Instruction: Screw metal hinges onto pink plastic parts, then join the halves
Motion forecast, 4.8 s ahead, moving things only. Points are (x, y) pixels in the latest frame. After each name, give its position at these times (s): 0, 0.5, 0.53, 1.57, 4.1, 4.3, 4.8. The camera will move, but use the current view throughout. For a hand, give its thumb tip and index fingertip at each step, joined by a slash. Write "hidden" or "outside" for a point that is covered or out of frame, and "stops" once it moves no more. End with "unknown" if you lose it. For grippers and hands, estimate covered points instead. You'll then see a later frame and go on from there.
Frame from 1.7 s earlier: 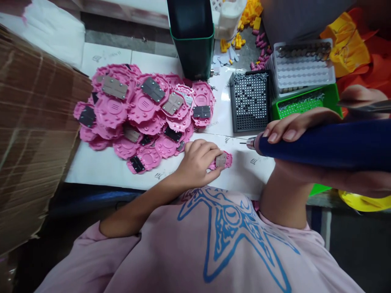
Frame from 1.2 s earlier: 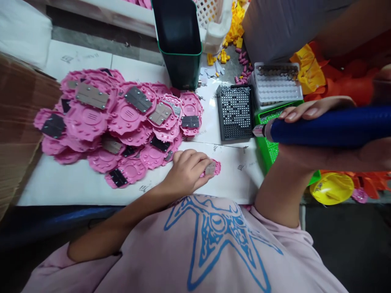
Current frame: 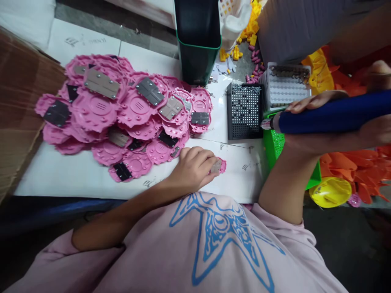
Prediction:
blue electric screwdriver: (330, 115) (304, 168) (301, 172) (288, 190) hidden (295, 181) (291, 181)
pink plastic part with metal hinge: (217, 167) (218, 166) (217, 166) (218, 167) (217, 175) stops

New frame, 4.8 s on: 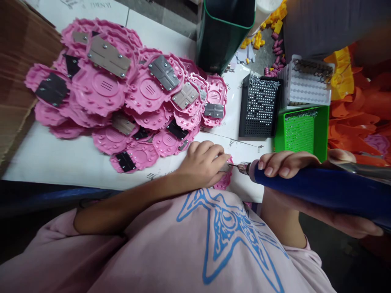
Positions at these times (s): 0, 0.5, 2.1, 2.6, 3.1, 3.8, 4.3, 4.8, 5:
blue electric screwdriver: (327, 189) hidden (334, 205) (363, 176) (373, 122) outside (372, 195) (351, 211) (348, 210)

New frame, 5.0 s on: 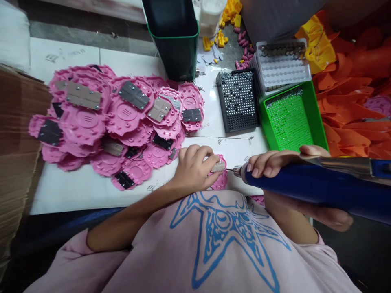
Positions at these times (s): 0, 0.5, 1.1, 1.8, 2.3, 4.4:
blue electric screwdriver: (321, 186) (317, 188) (316, 191) (315, 202) (314, 202) (342, 90)
right hand: (355, 230)/(311, 152) (358, 235)/(312, 155) (341, 240)/(307, 159) (289, 187)/(264, 184) (311, 194)/(263, 186) outside/(357, 36)

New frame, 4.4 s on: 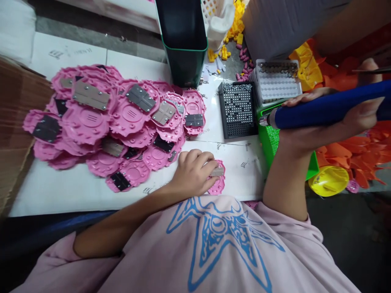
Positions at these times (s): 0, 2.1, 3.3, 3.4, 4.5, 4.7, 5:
blue electric screwdriver: (330, 108) (290, 195) (290, 207) (290, 206) (291, 205) (287, 204) (283, 204)
left hand: (217, 175)/(215, 165) (216, 174)/(216, 172) (214, 174)/(217, 161) (216, 176)/(216, 163) (218, 176)/(219, 163) (217, 176)/(220, 158) (213, 174)/(218, 159)
right hand: (369, 104)/(342, 66) (356, 259)/(303, 163) (268, 192)/(244, 191) (269, 198)/(246, 191) (283, 256)/(256, 185) (281, 259)/(262, 184) (257, 236)/(260, 177)

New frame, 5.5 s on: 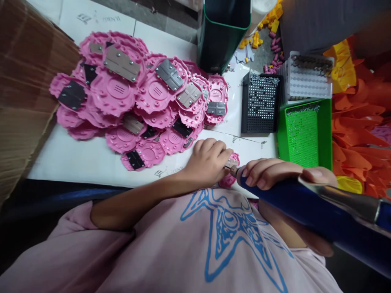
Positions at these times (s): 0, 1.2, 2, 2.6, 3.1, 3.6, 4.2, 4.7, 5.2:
pink plastic part with metal hinge: (230, 169) (229, 172) (225, 180) (209, 173) (209, 174) (208, 173) (208, 174) (209, 174) (168, 159)
left hand: (225, 166)/(230, 153) (233, 170)/(237, 150) (234, 185)/(223, 151) (218, 174)/(212, 146) (215, 173)/(215, 155) (214, 172)/(214, 153) (213, 171)/(214, 153) (214, 172)/(213, 153) (174, 163)/(155, 126)
right hand: (303, 188)/(263, 192) outside/(381, 193) (367, 224)/(371, 195) outside outside unknown

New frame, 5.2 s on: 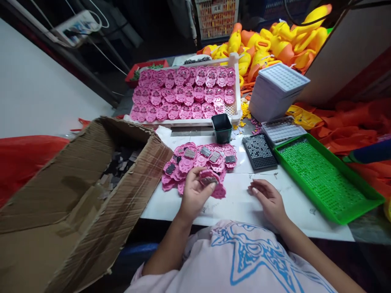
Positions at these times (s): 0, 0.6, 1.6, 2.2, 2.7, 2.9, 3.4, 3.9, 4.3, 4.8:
pink plastic part with metal hinge: (211, 183) (176, 160) hidden hidden hidden hidden hidden hidden hidden hidden
pink plastic part with tan hinge: (188, 158) (188, 158) (191, 156) (196, 154) (197, 142) (198, 141) (200, 140) (199, 143) (196, 146) hidden
left hand: (214, 183)/(205, 170) (179, 159)/(174, 149) (196, 154)/(194, 149) (206, 153)/(196, 141) (203, 142)/(193, 134) (204, 140)/(193, 131) (205, 133)/(195, 127) (203, 140)/(199, 130) (204, 148)/(199, 135) (212, 163)/(203, 146)

